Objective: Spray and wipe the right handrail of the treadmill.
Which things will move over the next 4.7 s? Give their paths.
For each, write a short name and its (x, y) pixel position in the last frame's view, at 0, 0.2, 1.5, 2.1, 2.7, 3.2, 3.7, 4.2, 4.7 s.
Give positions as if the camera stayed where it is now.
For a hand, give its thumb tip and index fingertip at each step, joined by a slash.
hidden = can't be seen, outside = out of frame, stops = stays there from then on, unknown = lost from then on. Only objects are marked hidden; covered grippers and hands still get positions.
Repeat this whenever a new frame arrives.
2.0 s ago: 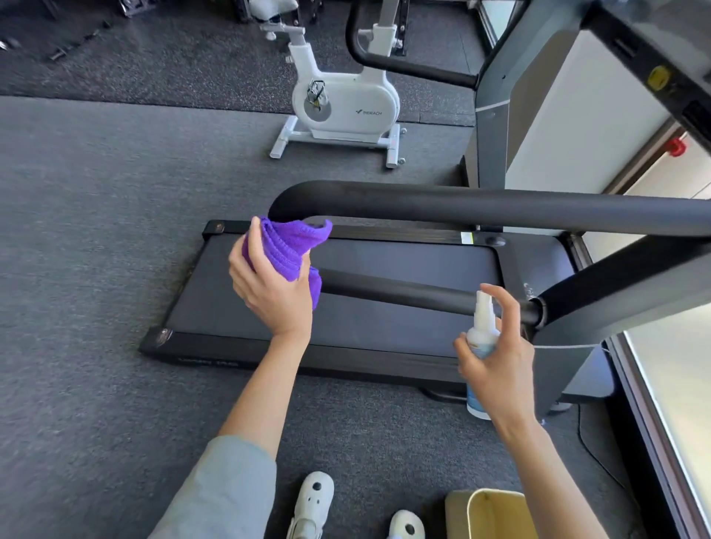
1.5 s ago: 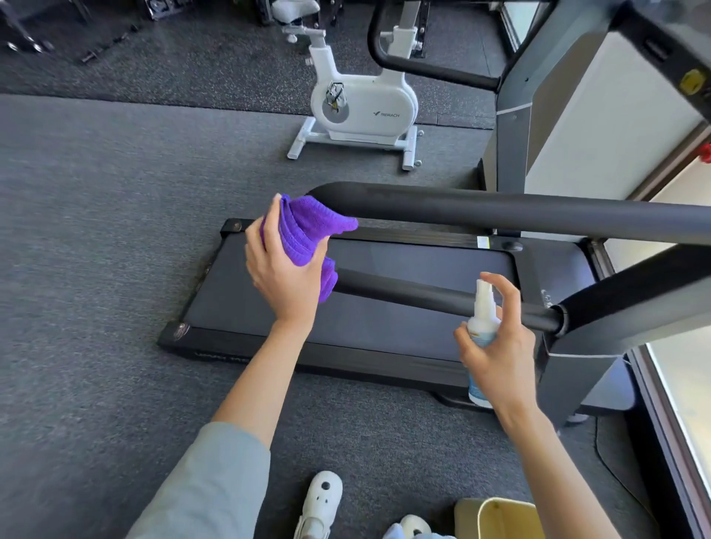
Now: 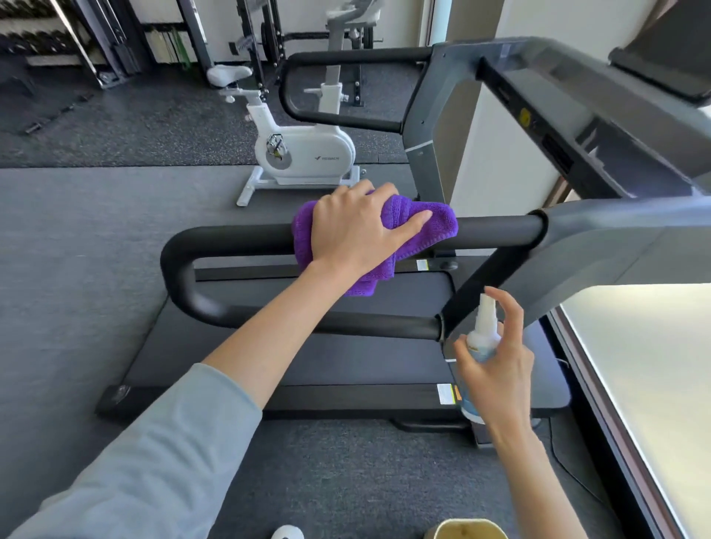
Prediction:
purple towel: (375, 233) (449, 233) (425, 232) (318, 327) (234, 253) (348, 243) (346, 247) (436, 256) (424, 263)
white and blue spray bottle: (482, 356) (514, 364) (509, 371) (476, 374) (450, 372) (493, 374) (530, 399) (550, 400) (534, 395)
left hand: (428, 213)/(390, 201) (509, 217)/(463, 200) (448, 255)/(456, 199) (325, 301)/(282, 289) (196, 225)/(209, 238) (319, 213)/(321, 221) (317, 221)/(317, 231) (420, 220)/(416, 226) (412, 228)/(403, 236)
right hand: (462, 342)/(484, 295) (494, 348)/(522, 302) (489, 357)/(514, 309) (456, 364)/(468, 315) (433, 360)/(442, 313) (473, 361)/(488, 316) (507, 383)/(528, 339) (529, 386)/(551, 340) (511, 379)/(534, 334)

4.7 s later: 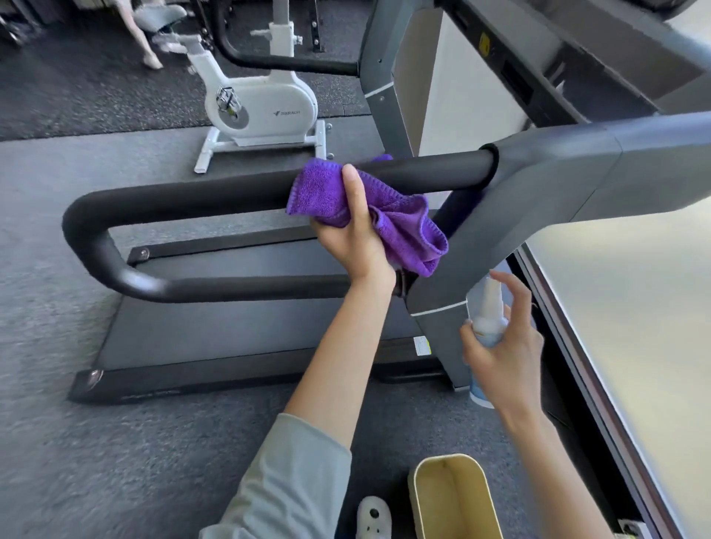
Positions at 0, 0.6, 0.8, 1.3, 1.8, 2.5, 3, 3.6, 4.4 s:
purple towel: (370, 213) (186, 268) (190, 291) (196, 290) (288, 286) (275, 286) (323, 284) (275, 288) (76, 284)
white and blue spray bottle: (488, 341) (387, 334) (372, 330) (346, 317) (392, 319) (418, 336) (429, 332) (404, 328) (346, 330)
left hand: (351, 173)/(346, 185) (218, 268)/(190, 224) (235, 313)/(228, 264) (228, 310)/(226, 262) (329, 305)/(312, 265) (300, 298)/(302, 266) (357, 294)/(349, 262) (302, 296)/(303, 259) (100, 268)/(10, 259)
right hand: (466, 328)/(487, 279) (372, 325)/(377, 279) (359, 324)/(363, 275) (332, 311)/(332, 265) (378, 310)/(388, 263) (400, 326)/(414, 279) (416, 320)/(432, 277) (392, 318)/(404, 269) (335, 320)/(336, 271)

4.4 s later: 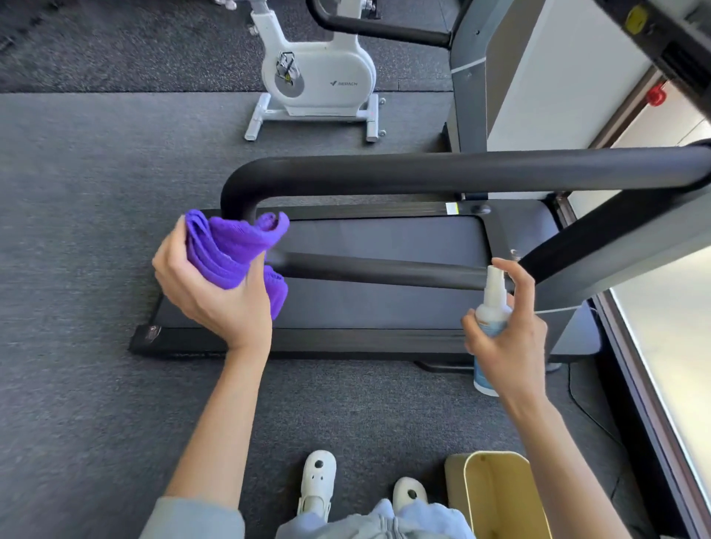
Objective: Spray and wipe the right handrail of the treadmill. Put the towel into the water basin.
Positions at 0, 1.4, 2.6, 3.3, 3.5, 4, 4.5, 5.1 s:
purple towel: (233, 253) (284, 305) (651, 172) (690, 170) outside outside (700, 169) outside
white and blue spray bottle: (491, 329) (461, 324) outside outside outside outside outside outside
left hand: (252, 239)/(182, 223) (311, 296)/(267, 272) outside/(701, 106) outside outside outside outside outside
right hand: (471, 316)/(491, 267) (441, 308)/(463, 259) outside outside outside outside outside outside

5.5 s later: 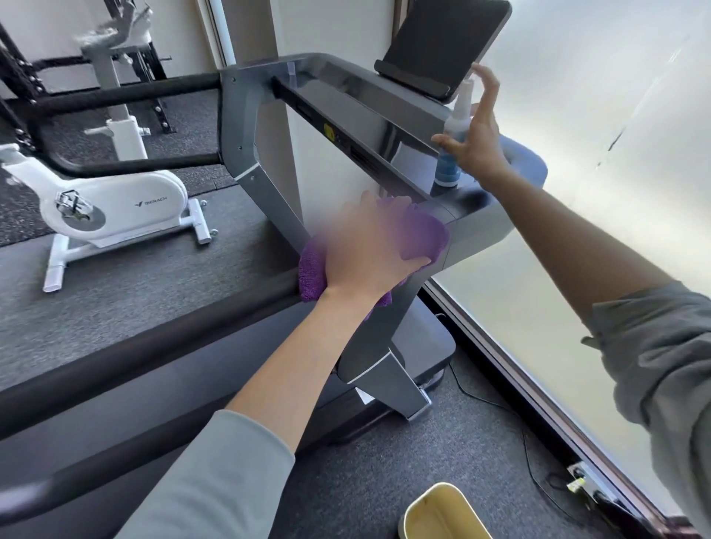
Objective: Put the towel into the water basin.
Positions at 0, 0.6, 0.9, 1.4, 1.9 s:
purple towel: (375, 247) (368, 253) (408, 294) (471, 481) outside
left hand: (431, 252)/(400, 197) (422, 243)/(401, 195) (466, 273)/(424, 216) (462, 476)/(484, 392) outside
right hand: (435, 141)/(474, 77) (470, 186)/(479, 155) (449, 358)/(447, 288) (474, 513)/(501, 460) outside

